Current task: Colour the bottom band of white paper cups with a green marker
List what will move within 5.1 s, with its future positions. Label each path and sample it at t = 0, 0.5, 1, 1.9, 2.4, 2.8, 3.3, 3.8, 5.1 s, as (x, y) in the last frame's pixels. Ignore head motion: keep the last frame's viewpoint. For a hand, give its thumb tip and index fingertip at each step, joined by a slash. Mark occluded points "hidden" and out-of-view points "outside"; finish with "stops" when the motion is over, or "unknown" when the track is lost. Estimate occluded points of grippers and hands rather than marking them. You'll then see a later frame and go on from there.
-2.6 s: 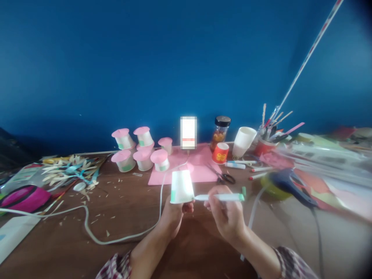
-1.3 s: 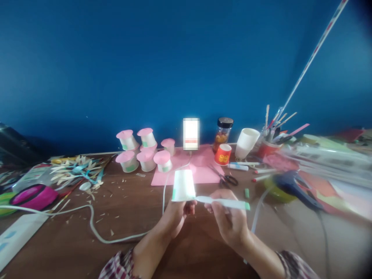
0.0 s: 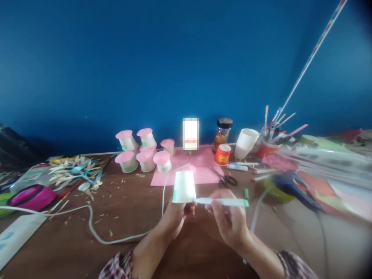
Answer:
white paper cup with green patches: (184, 188) (186, 188) (186, 187) (186, 188) (187, 189) (189, 189) (189, 189) (187, 188) (179, 181)
green marker with white barrel: (222, 201) (223, 204) (224, 201) (226, 199) (220, 206) (218, 206) (217, 206) (220, 203) (207, 196)
left hand: (194, 198)/(193, 201) (195, 197)/(195, 203) (194, 198)/(195, 202) (194, 198)/(195, 202) (193, 200)/(193, 206) (193, 199)/(195, 203) (193, 199)/(195, 204) (193, 198)/(193, 206) (191, 193)/(185, 193)
right hand: (214, 202)/(210, 203) (213, 206)/(209, 205) (215, 202)/(212, 202) (217, 200)/(214, 200) (211, 207)/(208, 205) (210, 207)/(206, 206) (208, 207)/(205, 208) (212, 205)/(208, 202) (213, 198)/(202, 183)

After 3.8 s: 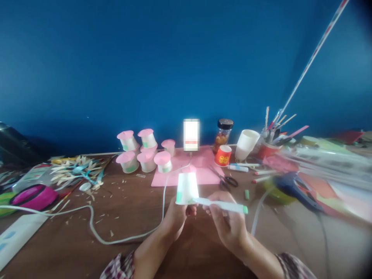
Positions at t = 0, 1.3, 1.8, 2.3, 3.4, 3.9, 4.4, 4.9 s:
white paper cup with green patches: (187, 188) (180, 182) (187, 189) hidden (193, 196) (208, 177) (208, 173) (205, 175)
green marker with white barrel: (220, 205) (207, 197) (231, 202) (228, 192) (225, 185) (228, 165) (219, 163) (231, 155)
left hand: (193, 199)/(193, 207) (191, 194)/(185, 193) (192, 193)/(187, 189) unknown
right hand: (212, 206)/(208, 204) (213, 199)/(202, 184) (229, 208)/(225, 212) (231, 206)/(224, 205) (211, 191)/(209, 185) (215, 171)/(214, 165) (211, 169)/(214, 168) (221, 159)/(223, 160)

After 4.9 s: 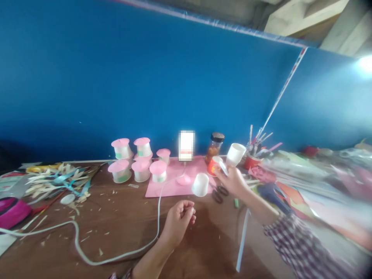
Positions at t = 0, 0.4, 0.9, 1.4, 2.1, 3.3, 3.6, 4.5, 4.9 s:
green marker with white barrel: (223, 167) (249, 146) hidden hidden (247, 149) (212, 191) (214, 188) (208, 186) (212, 195)
white paper cup: (236, 153) (236, 153) (234, 153) (235, 152) (222, 161) (183, 197) stops
left hand: (194, 208)/(193, 206) (196, 207)/(193, 205) (195, 207)/(193, 206) (195, 206)/(193, 205) (191, 202)/(192, 199) (181, 196)/(182, 188) (181, 197)/(185, 192) (177, 195)/(186, 195) (177, 193)/(184, 193)
right hand: (214, 170)/(216, 171) (244, 147)/(246, 153) (236, 153)/(236, 149) (237, 150)/(240, 151) (231, 155)/(234, 160) (209, 194)/(204, 191) (211, 195)/(206, 196) (211, 195)/(209, 189) (213, 203)/(208, 190)

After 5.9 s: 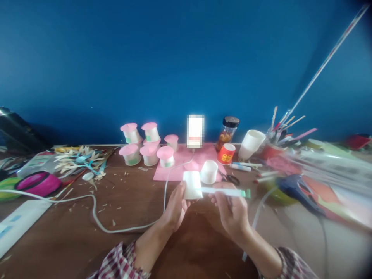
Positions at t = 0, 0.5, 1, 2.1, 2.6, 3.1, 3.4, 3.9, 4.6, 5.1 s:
left hand: (184, 179)/(194, 178) (185, 181)/(193, 179) (187, 182)/(194, 184) (189, 184)/(195, 184) (189, 183)/(197, 184) (189, 184)/(195, 183) (189, 184)/(196, 185) stops

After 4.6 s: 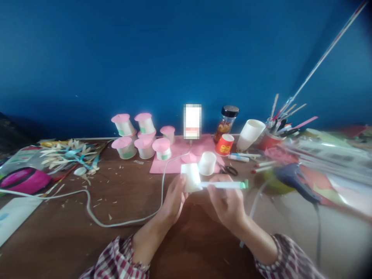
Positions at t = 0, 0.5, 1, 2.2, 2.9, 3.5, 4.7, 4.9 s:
green marker with white barrel: (223, 185) (220, 185) (220, 185) (224, 181) (224, 180) (224, 180) (217, 194) (215, 193)
left hand: (184, 175)/(193, 177) (186, 176)/(194, 179) (185, 176)/(193, 178) (181, 173)/(190, 168) stops
right hand: (210, 185)/(210, 184) (210, 185)/(209, 184) (210, 184)/(208, 185) (215, 180)/(213, 182) (215, 180)/(214, 183) (216, 182)/(215, 184) (206, 190)/(200, 189) (205, 191)/(200, 190)

